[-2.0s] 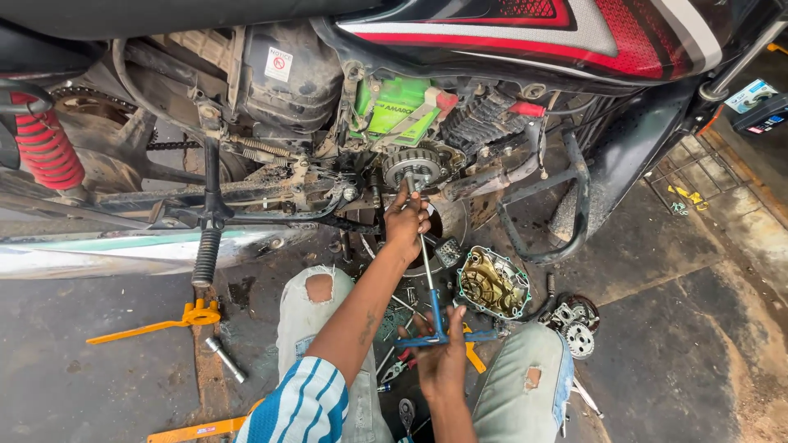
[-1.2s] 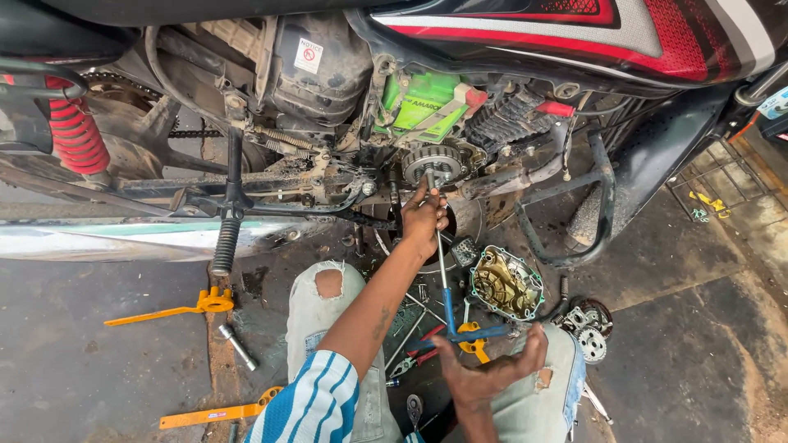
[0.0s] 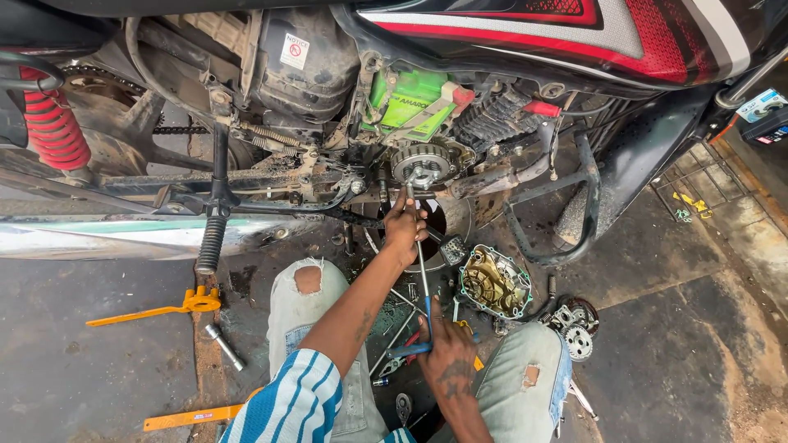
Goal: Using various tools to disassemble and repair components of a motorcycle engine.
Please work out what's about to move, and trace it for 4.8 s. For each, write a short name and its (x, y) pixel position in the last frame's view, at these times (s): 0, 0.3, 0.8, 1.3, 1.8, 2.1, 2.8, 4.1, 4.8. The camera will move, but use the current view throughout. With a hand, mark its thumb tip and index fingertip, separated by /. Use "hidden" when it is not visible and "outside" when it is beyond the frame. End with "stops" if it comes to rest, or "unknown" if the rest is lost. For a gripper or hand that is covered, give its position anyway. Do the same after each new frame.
right hand: (422, 322)/(436, 298) (425, 323)/(434, 296) (431, 324)/(434, 293) (459, 357)/(497, 340) (456, 342)/(439, 351) (455, 342)/(455, 341) (438, 337)/(434, 346) (441, 337)/(428, 347) (439, 346)/(433, 350)

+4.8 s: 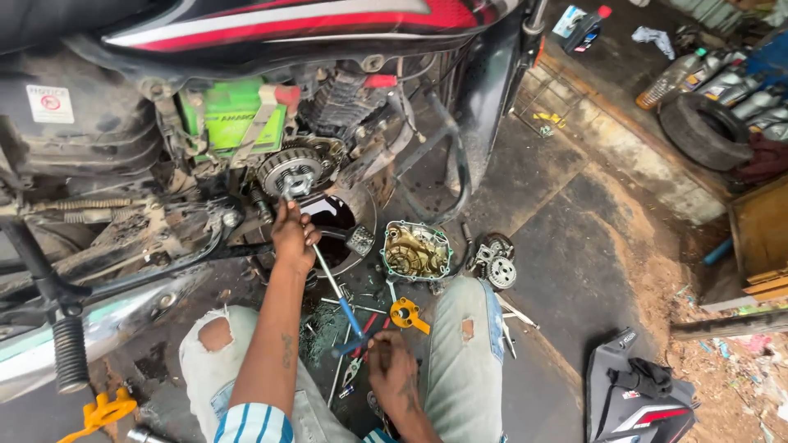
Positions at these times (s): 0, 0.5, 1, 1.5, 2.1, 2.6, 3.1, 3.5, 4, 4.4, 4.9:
blue T-handle socket wrench: (327, 272) (326, 287) (324, 284) (320, 289) (325, 283) (327, 287) (328, 288) (328, 287) (327, 288) (324, 293) (322, 285)
left hand: (294, 209)/(286, 198) (286, 210)/(281, 199) (282, 216)/(274, 207) (280, 213)/(275, 203) (281, 213)/(273, 203) (280, 210)/(274, 202) (283, 209)/(277, 199) (286, 209)/(280, 199) (287, 213)/(279, 203) (285, 213)/(275, 205) (285, 222)/(282, 213)
right hand: (370, 346)/(369, 351) (385, 326)/(371, 345) (375, 330)/(347, 351) (371, 341)/(364, 349) (373, 337)/(362, 361) (381, 333)/(363, 349) (363, 345)/(368, 355) (366, 343)/(360, 357) (362, 354)/(372, 342) (373, 335)/(359, 355) (371, 331)/(350, 346)

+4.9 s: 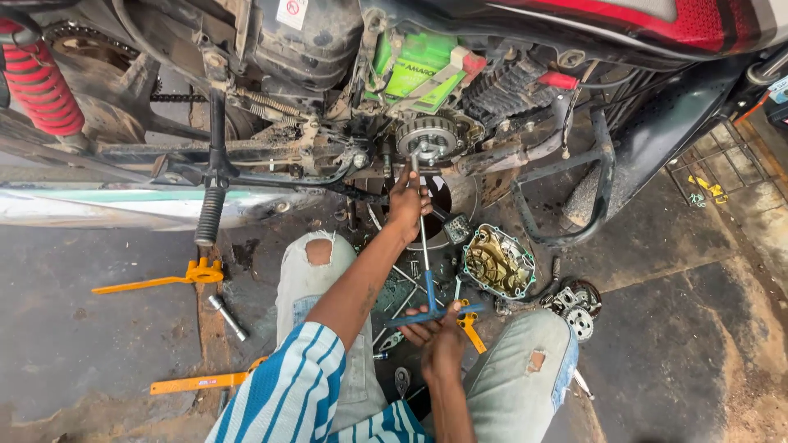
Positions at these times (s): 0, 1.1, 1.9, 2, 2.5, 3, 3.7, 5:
blue T-handle socket wrench: (425, 250) (421, 242) (440, 252) (445, 256) (443, 239) (438, 241) (437, 237) (431, 245)
left hand: (416, 179)/(414, 170) (437, 270)/(434, 280) (448, 269)/(449, 271) (452, 272)/(452, 276) (456, 272)/(459, 276) (446, 264)/(445, 267) (447, 266)/(449, 267) (414, 261)/(427, 265)
right hand: (452, 311)/(426, 314) (354, 402)/(357, 405) (441, 306)/(458, 276) (445, 302)/(461, 283) (437, 297)/(478, 272) (430, 299)/(492, 278) (427, 307)/(490, 276) (406, 307)/(426, 266)

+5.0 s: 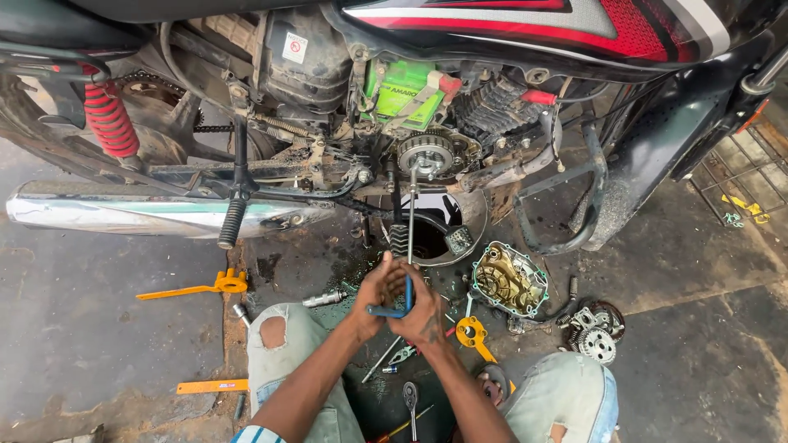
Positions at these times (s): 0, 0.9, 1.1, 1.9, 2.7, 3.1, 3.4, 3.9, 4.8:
blue T-handle socket wrench: (410, 244) (416, 240) (417, 233) (446, 255) (456, 247) (457, 242) (457, 239) (443, 240) (453, 250)
left hand: (392, 257)/(408, 263) (413, 269)/(408, 276) (432, 236)/(427, 240) (447, 200)/(435, 171) (467, 263)/(467, 265) (469, 258)/(472, 259) (470, 260)/(472, 259) (458, 249)/(454, 256) (461, 243)/(456, 250)
right hand: (385, 301)/(405, 263) (387, 297)/(408, 265) (396, 295)/(417, 266) (449, 309)/(454, 269) (753, 435)/outside unknown

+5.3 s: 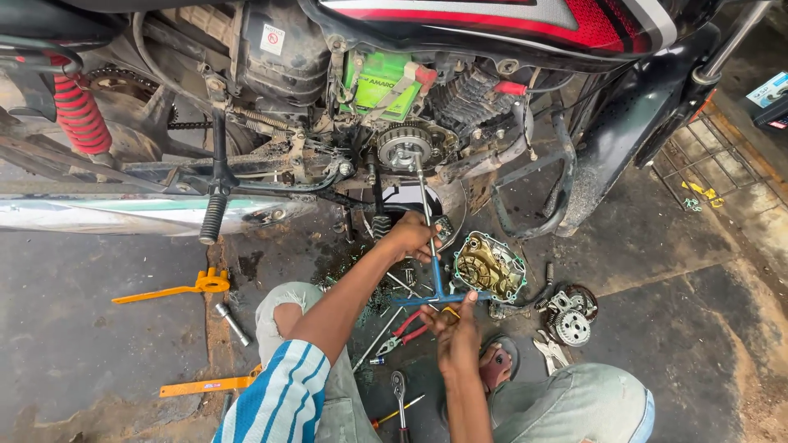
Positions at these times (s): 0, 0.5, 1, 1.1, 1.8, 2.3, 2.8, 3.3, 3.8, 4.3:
left hand: (438, 227)/(435, 235) (438, 221)/(436, 228) (438, 228)/(435, 233) (439, 227)/(435, 232) (435, 219)/(433, 227) (418, 268)/(426, 281) (413, 261)/(396, 281) (412, 258)/(396, 279) (426, 235)/(417, 235) (423, 185)/(412, 164)
right hand: (474, 297)/(447, 306) (424, 304)/(454, 291) (452, 305)/(450, 311) (443, 302)/(451, 303) (447, 316)/(436, 268) (442, 299)/(437, 292) (445, 306)/(437, 290) (445, 309)/(438, 288) (433, 295)/(429, 277) (428, 306)/(422, 281)

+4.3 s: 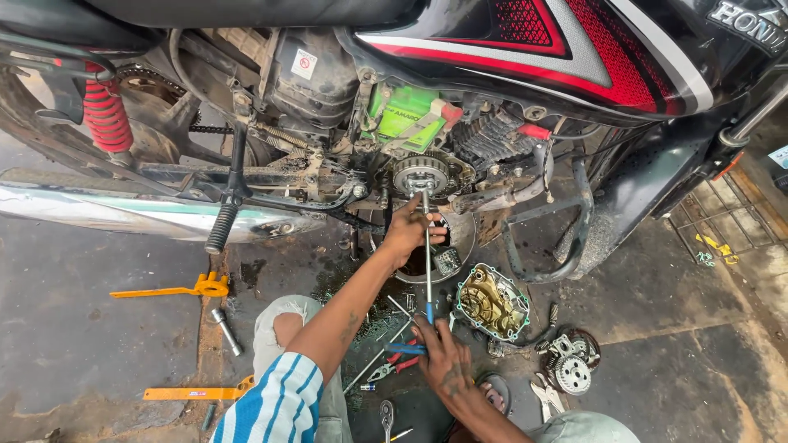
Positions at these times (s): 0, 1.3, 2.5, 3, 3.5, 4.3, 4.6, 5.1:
blue T-handle socket wrench: (428, 277) (427, 269) (431, 270) (430, 266) (434, 266) (436, 269) (430, 265) (432, 259)
left hand: (430, 219)/(420, 196) (432, 216)/(427, 193) (432, 210)/(423, 186) (431, 211)/(422, 185) (433, 211)/(423, 188) (433, 210)/(422, 187) (436, 224)/(419, 201) (399, 268)/(428, 273)
right hand: (423, 344)/(419, 317) (419, 332)/(500, 338) (443, 346)/(440, 348) (434, 343)/(435, 345) (431, 341)/(445, 341) (420, 328)/(429, 297) (420, 335)/(421, 299) (409, 329)/(421, 310)

